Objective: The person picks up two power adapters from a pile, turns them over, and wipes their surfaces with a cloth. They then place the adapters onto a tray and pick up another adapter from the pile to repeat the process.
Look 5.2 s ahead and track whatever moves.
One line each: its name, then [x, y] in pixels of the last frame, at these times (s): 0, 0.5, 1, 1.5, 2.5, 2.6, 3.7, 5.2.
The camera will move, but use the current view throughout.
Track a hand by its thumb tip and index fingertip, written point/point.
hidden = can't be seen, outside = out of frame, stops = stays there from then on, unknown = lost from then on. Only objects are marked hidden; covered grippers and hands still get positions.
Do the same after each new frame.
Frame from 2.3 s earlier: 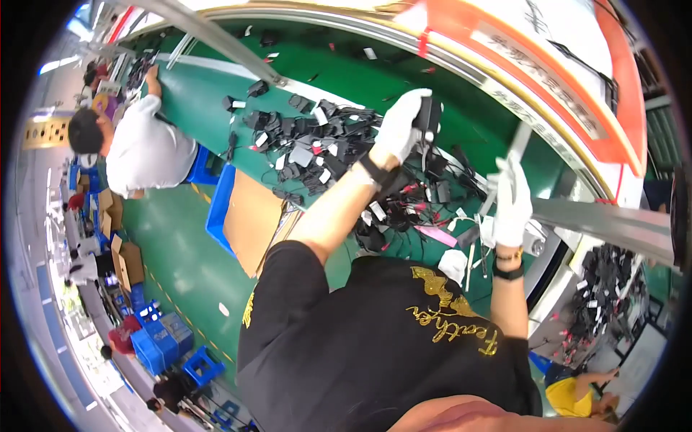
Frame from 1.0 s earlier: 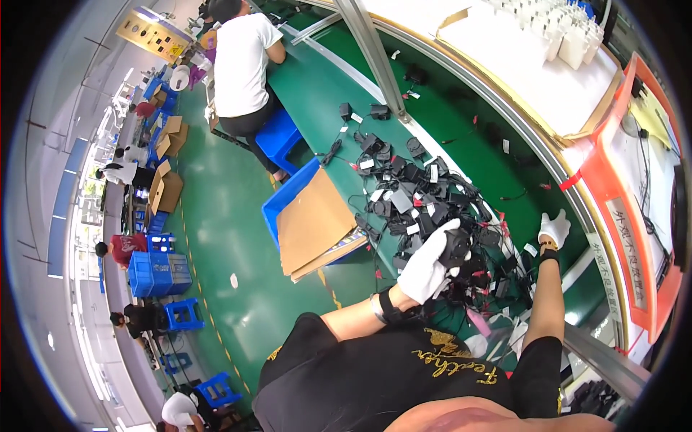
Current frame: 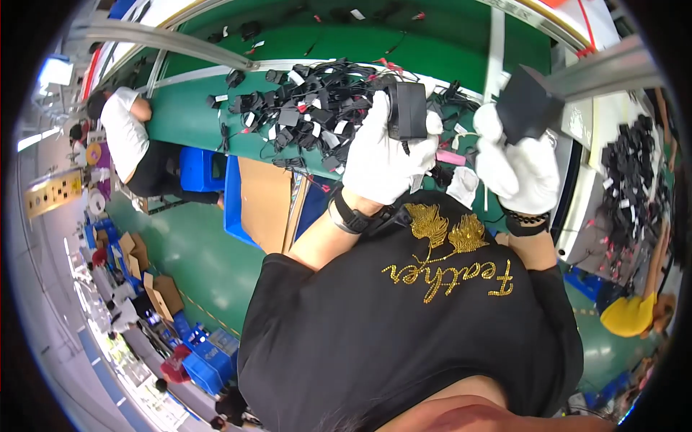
black power adapter: [408, 110] [400, 121] [402, 142] [416, 138] [424, 126] [425, 126] [501, 122] [490, 159]
black power adapter: [528, 104] [472, 122] [462, 148] [488, 142] [460, 128] [461, 128] [531, 135] [514, 176]
left hand: [374, 93]/[420, 89] [424, 139]/[411, 94] [426, 141]/[418, 124] [376, 96]/[428, 103] [401, 107]/[429, 98] [402, 107]/[432, 98] [387, 21]/outside [440, 65]/[448, 49]
right hand: [534, 131]/[493, 102] [452, 145]/[467, 106] [441, 162]/[468, 117] [504, 128]/[489, 106] [476, 155]/[477, 112] [476, 157]/[478, 112] [552, 139]/[505, 106] [476, 182]/[487, 155]

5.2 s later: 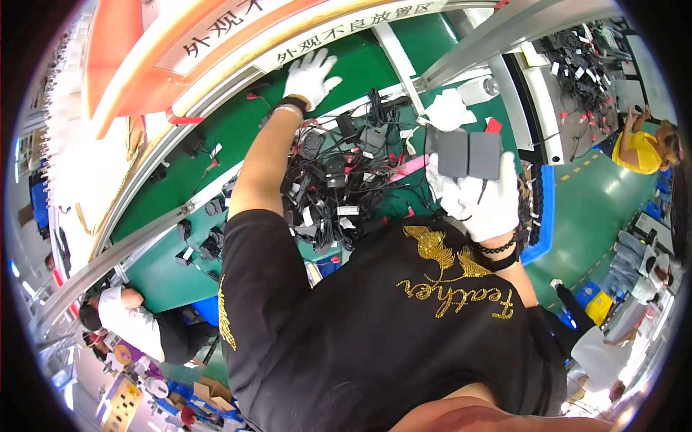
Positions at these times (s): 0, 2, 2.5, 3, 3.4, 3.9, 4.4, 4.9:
black power adapter: [453, 154] hidden hidden hidden [555, 56] hidden hidden hidden
black power adapter: [484, 156] hidden hidden hidden [566, 56] hidden hidden hidden
small red card: [493, 126] [493, 126] [493, 126] [493, 126] [493, 126] [493, 126] [494, 127] [452, 119]
left hand: [339, 78]/[334, 57] [434, 169]/[433, 148] [479, 163]/[487, 135] [499, 154]/[498, 134] [490, 164]/[501, 146] [488, 172]/[497, 147] [492, 175]/[490, 163] [340, 195]/[337, 182]

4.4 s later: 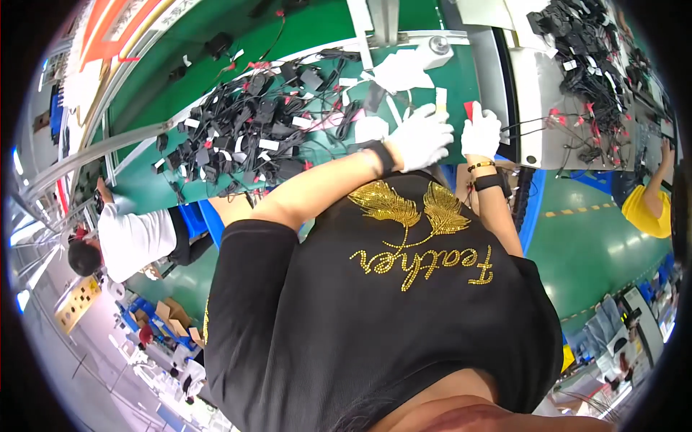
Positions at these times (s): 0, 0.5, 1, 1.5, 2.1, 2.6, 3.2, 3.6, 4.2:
black power adapter: hidden hidden hidden [259, 83] [224, 112] [261, 87] [273, 84] [266, 98] [282, 136]
black power adapter: [218, 45] [218, 45] [218, 45] [183, 74] [125, 139] [180, 148] [207, 143] [205, 141] [242, 136]
small red card: [471, 110] [408, 83] [413, 89] [418, 95] stops
left hand: [445, 155]/[447, 142] [262, 127]/[265, 117] [235, 58]/[221, 51] [270, 28]/[264, 30] [129, 143]/[133, 114] [186, 132]/[206, 106] [198, 132]/[241, 95] [227, 133]/[236, 103] [228, 117]/[274, 119]
right hand: [468, 121]/[476, 104] [410, 92]/[415, 80] outside [256, 97]/[258, 76] [219, 136]/[215, 94] [264, 110]/[260, 48] [284, 102]/[273, 57] [281, 123]/[270, 82] [391, 73]/[396, 63]

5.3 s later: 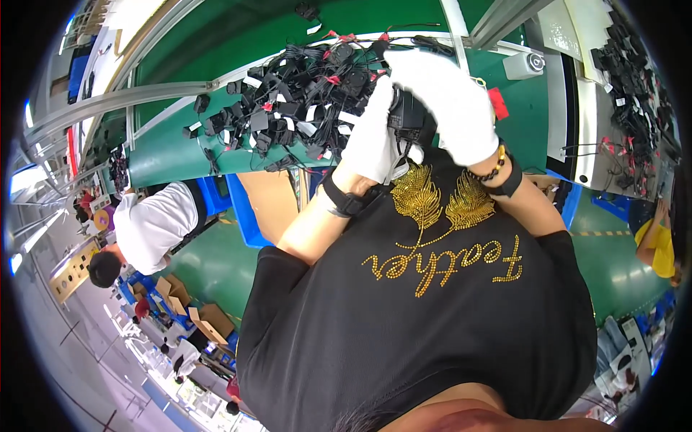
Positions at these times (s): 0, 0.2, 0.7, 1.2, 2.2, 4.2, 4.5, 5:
black power adapter: [424, 121] [419, 123] [426, 108] [416, 109] [423, 111] [393, 92] [394, 107] [392, 96]
black power adapter: [403, 111] [402, 116] [411, 111] [398, 101] [404, 107] [372, 122] [347, 120] [350, 108]
white wiping cloth: [404, 67] [407, 73] [445, 65] [430, 96] [453, 99] [502, 74] [479, 69] [459, 88]
left hand: [383, 80]/[417, 82] [390, 87]/[415, 86] [406, 97]/[419, 97] [403, 98]/[401, 88] [374, 85]/[417, 90] [375, 124]/[385, 87] [371, 122]/[364, 99] [369, 101]/[370, 89]
right hand: [420, 85]/[398, 72] [418, 96]/[402, 80] [442, 90]/[438, 58] [436, 121]/[427, 88] [462, 101]/[457, 85] [499, 80]/[487, 65] [471, 80]/[467, 62] [454, 102]/[449, 88]

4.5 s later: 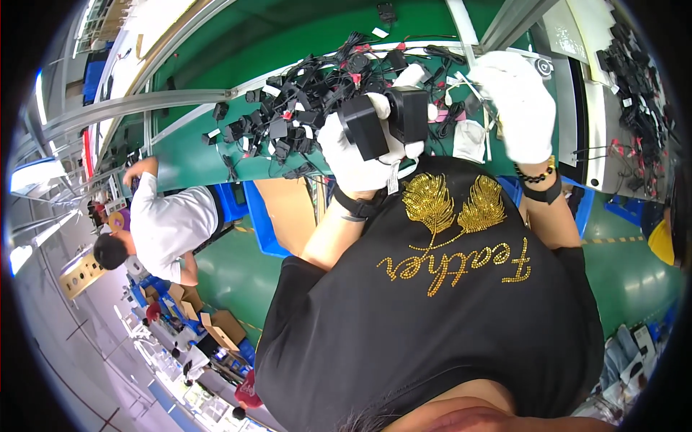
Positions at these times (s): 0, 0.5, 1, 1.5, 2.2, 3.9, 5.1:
black power adapter: [409, 114] [406, 104] [415, 94] [428, 74] [447, 79] [421, 75] [516, 80]
black power adapter: [364, 127] [368, 115] [385, 107] [369, 96] [382, 119] [392, 89] [475, 73]
black power adapter: [386, 12] [386, 12] [386, 12] [386, 12] [386, 12] [386, 12] [414, 14]
white wiping cloth: [487, 76] [472, 97] [482, 96] stops
left hand: [387, 129]/[380, 107] [385, 109]/[385, 98] [413, 119]/[396, 94] [353, 94]/[375, 72] [355, 85]/[372, 82] [391, 78]/[385, 56] [425, 20]/[414, 18]
right hand: [480, 87]/[476, 70] [466, 109]/[461, 96] [413, 114]/[415, 54] [439, 99]/[429, 57] [452, 107]/[451, 61] [409, 111]/[432, 55] [531, 77]/[481, 55]

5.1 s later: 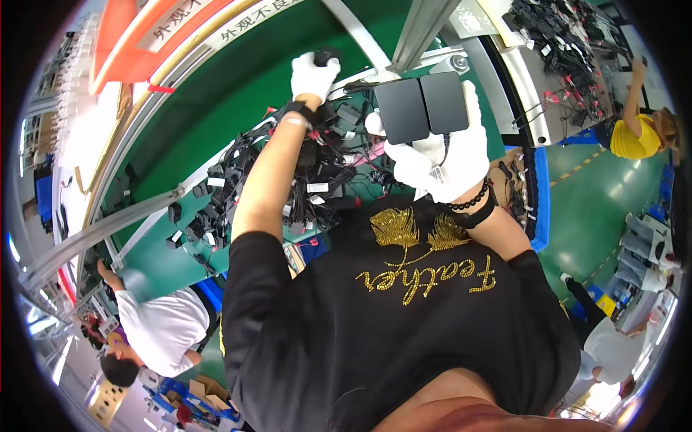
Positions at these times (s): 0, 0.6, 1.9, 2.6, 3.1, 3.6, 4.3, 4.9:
black power adapter: [443, 103] [352, 206] [500, 33] [583, 26] [596, 27] hidden hidden hidden
black power adapter: [402, 111] [329, 177] [421, 28] [564, 20] [583, 24] hidden hidden hidden
black power adapter: [323, 57] [239, 135] [244, 192] [244, 218] [274, 202] [325, 205] [358, 160] [373, 170]
white wiping cloth: [412, 115] [412, 115] [412, 115] [412, 115] [412, 115] [412, 115] [400, 110] [344, 132]
left hand: [334, 58]/[323, 59] [235, 135]/[255, 107] [242, 177]/[244, 176] [215, 206]/[227, 200] [279, 200]/[251, 191] [295, 203]/[283, 184] [317, 144]/[345, 122] [362, 152]/[368, 142]
right hand: [457, 95]/[402, 89] [359, 234]/[334, 153] [542, 22]/outside unknown

